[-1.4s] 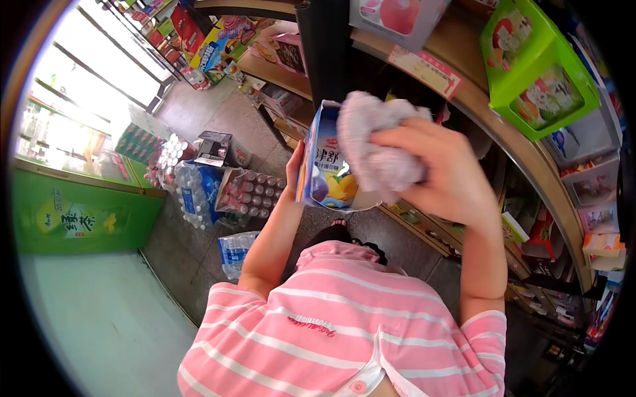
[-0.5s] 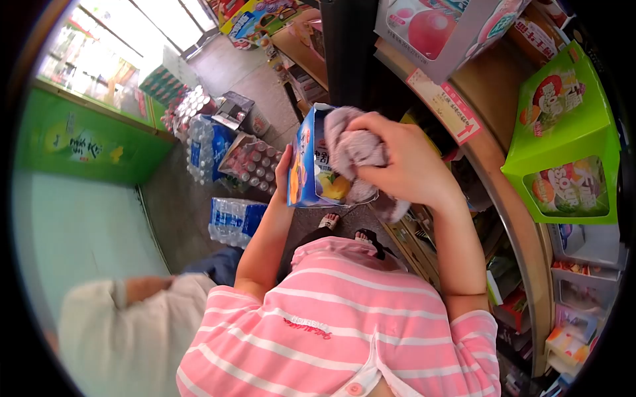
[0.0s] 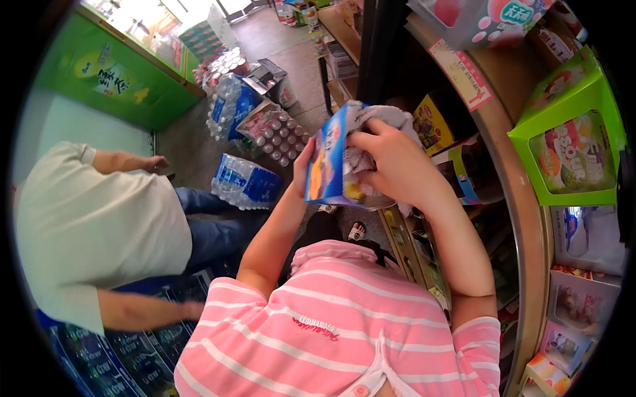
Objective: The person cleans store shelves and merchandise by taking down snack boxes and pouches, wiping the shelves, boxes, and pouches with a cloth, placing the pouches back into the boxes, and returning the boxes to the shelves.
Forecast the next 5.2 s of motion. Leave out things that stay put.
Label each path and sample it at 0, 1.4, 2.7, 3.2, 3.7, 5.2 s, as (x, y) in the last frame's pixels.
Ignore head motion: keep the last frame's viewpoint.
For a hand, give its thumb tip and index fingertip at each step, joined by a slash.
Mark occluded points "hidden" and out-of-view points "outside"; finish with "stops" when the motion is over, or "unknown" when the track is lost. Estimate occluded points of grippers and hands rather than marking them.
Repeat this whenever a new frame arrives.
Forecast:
blue candy display box: (338, 161) (331, 117) (382, 143) (392, 137) (418, 124) (375, 61)
pink cleaning cloth: (383, 134) (333, 94) (429, 160) (483, 187) (455, 210) (400, 154)
left hand: (306, 137)/(340, 135) (317, 84)/(347, 95) (359, 101)/(397, 114) (348, 97)/(392, 112) (374, 98)/(436, 112) (357, 191)/(383, 83)
right hand: (369, 164)/(359, 137) (338, 110)/(337, 96) (410, 199)/(415, 167) (490, 226)/(506, 181) (376, 232)/(482, 185) (349, 161)/(350, 138)

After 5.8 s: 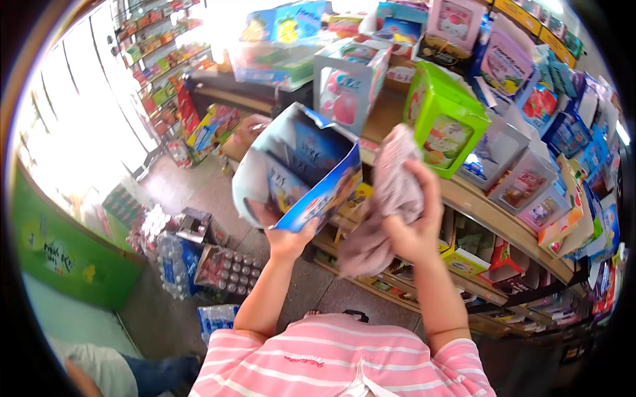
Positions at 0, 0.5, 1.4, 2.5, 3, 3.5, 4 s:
blue candy display box: (298, 171) (293, 176) (319, 158) (256, 171) (252, 181) (283, 137) (331, 111)
pink cleaning cloth: (388, 198) (389, 166) (386, 92) (370, 134) (358, 128) (359, 174) (452, 197)
left hand: (313, 220)/(264, 186) (307, 221)/(259, 189) (319, 202)/(273, 158) (265, 217)/(220, 177) (244, 216)/(230, 185) (271, 185)/(256, 153) (335, 167)/(294, 122)
right hand: (385, 212)/(396, 164) (393, 176)/(387, 136) (361, 70)/(363, 49) (385, 103)/(396, 88) (382, 102)/(391, 104) (371, 125)/(372, 119) (453, 152)/(472, 114)

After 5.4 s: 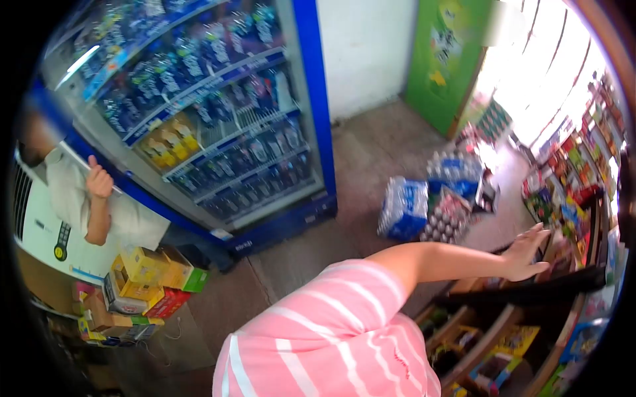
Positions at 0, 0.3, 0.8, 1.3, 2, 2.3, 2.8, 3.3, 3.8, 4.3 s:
shrink-wrapped pack of water bottles: (403, 208) (403, 208) (403, 208) (403, 208) (403, 208) (403, 208) (403, 208) (381, 214) (388, 227) (391, 232)
left hand: (540, 269)/(545, 230) (439, 212)/(438, 178) (234, 228)/(210, 213) (247, 254)/(232, 237) (255, 285)/(252, 266) (270, 296)/(271, 277) (357, 225)/(349, 220) (358, 220)/(357, 225) (363, 217)/(362, 222) (376, 210)/(370, 213)

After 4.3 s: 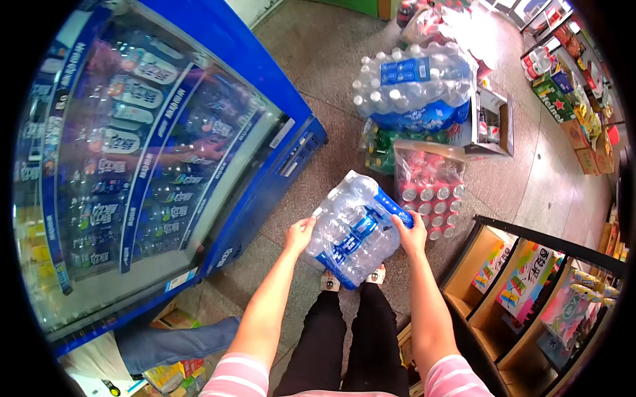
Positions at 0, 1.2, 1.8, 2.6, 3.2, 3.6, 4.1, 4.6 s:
shrink-wrapped pack of water bottles: (356, 229) (366, 238) stops
left hand: (314, 218)/(308, 218) (285, 309)/(282, 292) unknown

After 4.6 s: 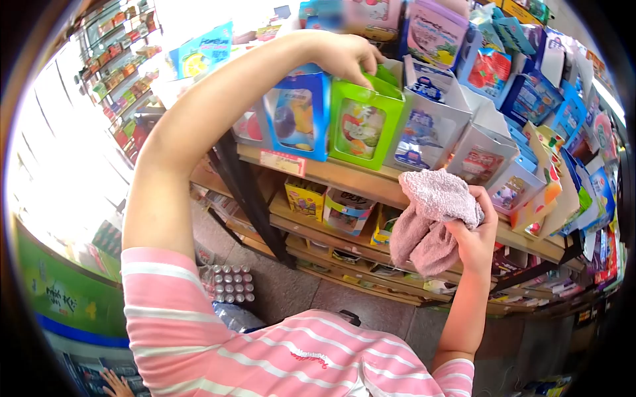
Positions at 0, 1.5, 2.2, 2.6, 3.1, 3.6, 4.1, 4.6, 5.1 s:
pink cleaning cloth: (432, 218) (378, 138) (381, 132) (375, 139) (386, 148) (379, 157) (374, 159) (379, 165) (372, 159)
green sour candy pouch: hidden (365, 93) (371, 84) (372, 88) (381, 84) (374, 90) (371, 89) (375, 77) (387, 2)
left hand: (364, 95)/(352, 82) (368, 98)/(354, 87) (359, 97)/(351, 80) (362, 96)/(351, 77) (374, 91)/(357, 70) (361, 87)/(362, 76) (357, 86)/(357, 79) (366, 59)/(358, 51) outside
right hand: (445, 219)/(457, 191) (397, 136)/(403, 87) (391, 137)/(400, 89) (381, 137)/(395, 95) (385, 140)/(400, 96) (387, 139)/(399, 94) (382, 136)/(399, 95) (389, 140)/(392, 91) (387, 134)/(386, 106)

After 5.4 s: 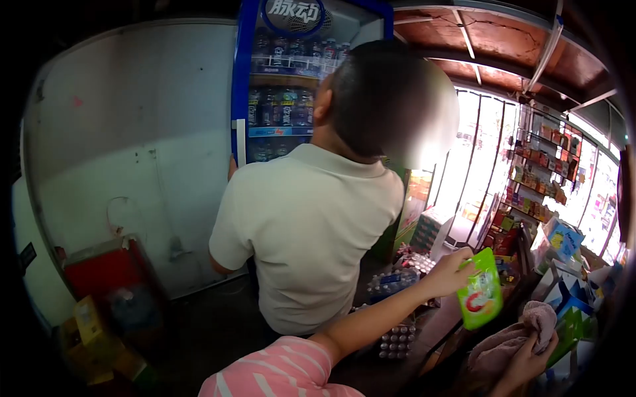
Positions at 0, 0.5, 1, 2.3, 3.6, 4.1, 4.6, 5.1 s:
pink cleaning cloth: (519, 335) (446, 308) (452, 323) outside (506, 371) (523, 382) (576, 331) (576, 345)
green sour candy pouch: (479, 290) (467, 313) (457, 329) (423, 389) (488, 361) (504, 341) (512, 324) (513, 319)
left hand: (477, 268)/(473, 265) (444, 318)/(448, 313) (442, 340)/(439, 341) (436, 369)/(434, 367) (490, 354)/(498, 354) (510, 334)/(512, 342) (518, 316)/(524, 323) (518, 310)/(525, 316)
right hand: (541, 334)/(550, 331) (449, 315)/(461, 300) (460, 323)/(466, 314) outside/(424, 388) (490, 372)/(509, 366) (535, 377)/(547, 389) (574, 314)/(585, 318) (575, 329)/(593, 310)

